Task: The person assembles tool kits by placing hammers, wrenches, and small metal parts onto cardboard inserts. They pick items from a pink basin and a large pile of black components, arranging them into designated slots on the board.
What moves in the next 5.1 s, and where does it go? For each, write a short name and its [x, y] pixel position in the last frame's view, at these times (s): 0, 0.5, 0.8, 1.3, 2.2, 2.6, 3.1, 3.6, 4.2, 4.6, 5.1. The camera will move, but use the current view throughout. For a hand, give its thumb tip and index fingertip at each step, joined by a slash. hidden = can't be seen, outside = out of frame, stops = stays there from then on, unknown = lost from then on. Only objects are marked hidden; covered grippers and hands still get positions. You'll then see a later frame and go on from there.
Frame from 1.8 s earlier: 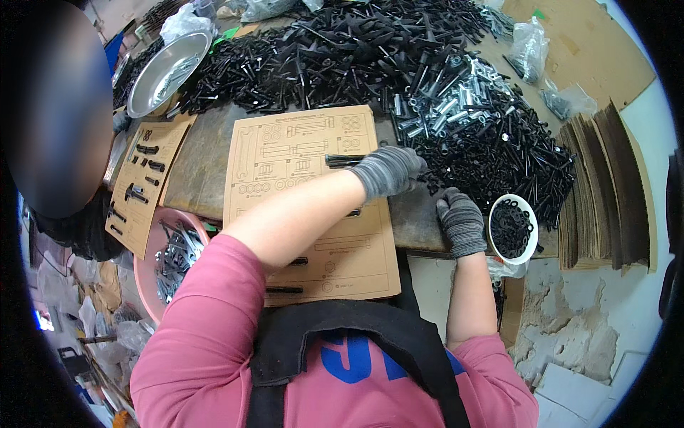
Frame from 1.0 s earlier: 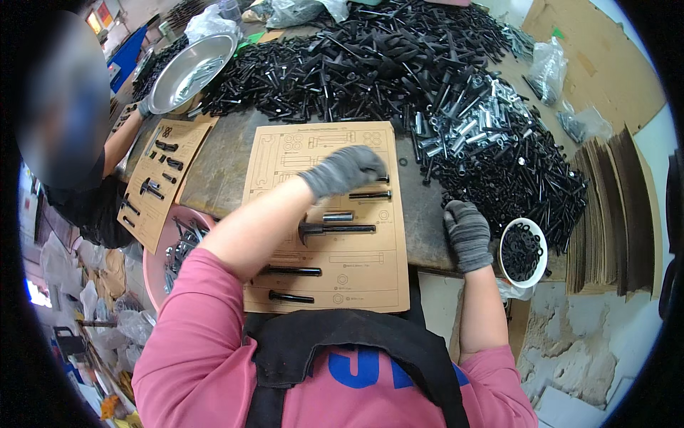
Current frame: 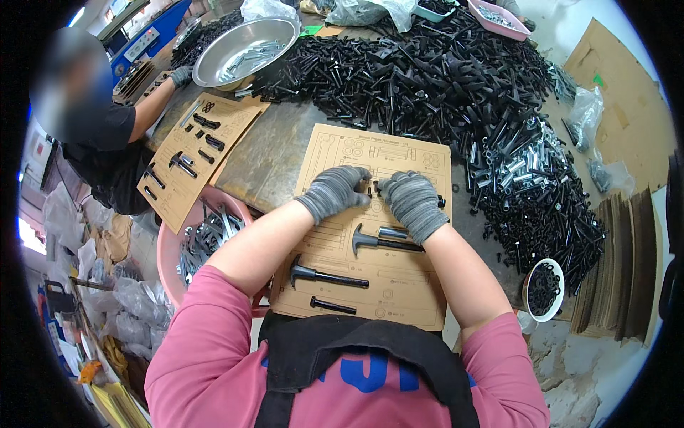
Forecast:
bunch of short black screws: hidden hidden hidden hidden [485, 235] [428, 213] [344, 181] stops
left hand: [365, 199]/[366, 178] [380, 197]/[380, 183] [381, 196]/[381, 181] [384, 192]/[383, 175] [470, 239]/[477, 231] [414, 195]/[423, 187] [333, 179]/[347, 174] [305, 175]/[314, 160] [334, 191]/[336, 170] [341, 190]/[345, 177] [343, 194]/[345, 178]
right hand: [393, 192]/[390, 186] [394, 184]/[395, 180] [394, 181]/[396, 175] [494, 237]/[500, 229] [497, 246]/[498, 239] [500, 239]/[499, 231] [395, 200]/[391, 191] [343, 183]/[342, 178] [358, 179]/[357, 174] [359, 178]/[359, 174] [386, 159]/[389, 156]

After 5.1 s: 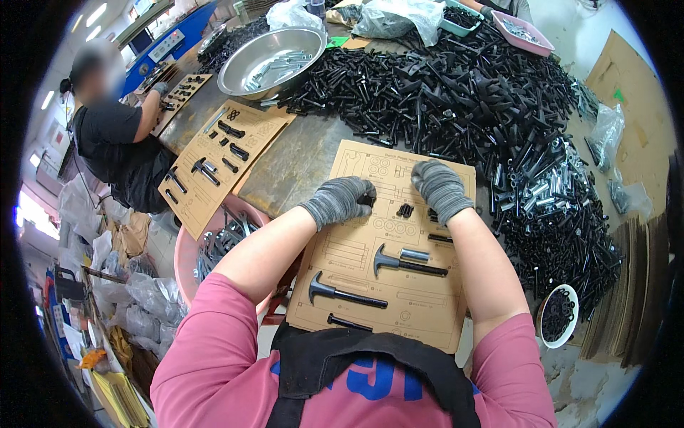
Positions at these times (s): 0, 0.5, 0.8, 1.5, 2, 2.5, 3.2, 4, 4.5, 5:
pair of black bolts: hidden hidden hidden hidden [382, 162] [372, 159] [379, 178] [383, 188] [388, 189] [379, 186]
pair of black bolts: hidden hidden hidden hidden [392, 174] [378, 175] [409, 183] [415, 192] [413, 194] [409, 194]
left hand: [368, 212]/[370, 196] [343, 132]/[346, 107] [354, 122]/[361, 105] [373, 119]/[370, 110] [377, 168]/[375, 157] [370, 169]/[372, 156] [370, 183]/[375, 173] [370, 192]/[381, 181] [383, 198]/[391, 180] [402, 217]/[400, 204]
right hand: [413, 178]/[416, 175] [418, 185]/[421, 183] [417, 186]/[420, 185] [411, 177]/[414, 168] [405, 176]/[407, 157] [388, 183]/[390, 172] [417, 192]/[416, 168] [421, 197]/[421, 187] [420, 199]/[421, 192] [421, 204]/[420, 201]

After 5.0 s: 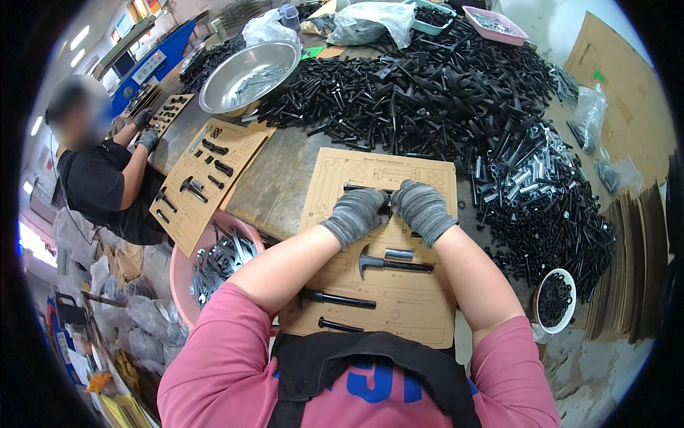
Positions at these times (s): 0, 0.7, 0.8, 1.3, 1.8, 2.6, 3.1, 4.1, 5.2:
small silver wrench: hidden hidden hidden hidden hidden [237, 282] [210, 261] [372, 235] [327, 178]
left hand: [384, 218]/[381, 206] [263, 228]/[259, 213] [241, 236]/[237, 224] [258, 294]/[258, 283] [259, 288]/[261, 279] [244, 287]/[239, 274] [217, 257]/[219, 255] [374, 252]/[376, 239] [326, 193]/[318, 186]
right hand: [402, 204]/[401, 201] [399, 198]/[401, 186] [403, 196]/[404, 182] [400, 217]/[394, 202] [395, 227]/[389, 214] [399, 232]/[392, 218] [367, 251]/[362, 238] [420, 254]/[420, 228] [554, 279]/[557, 275]

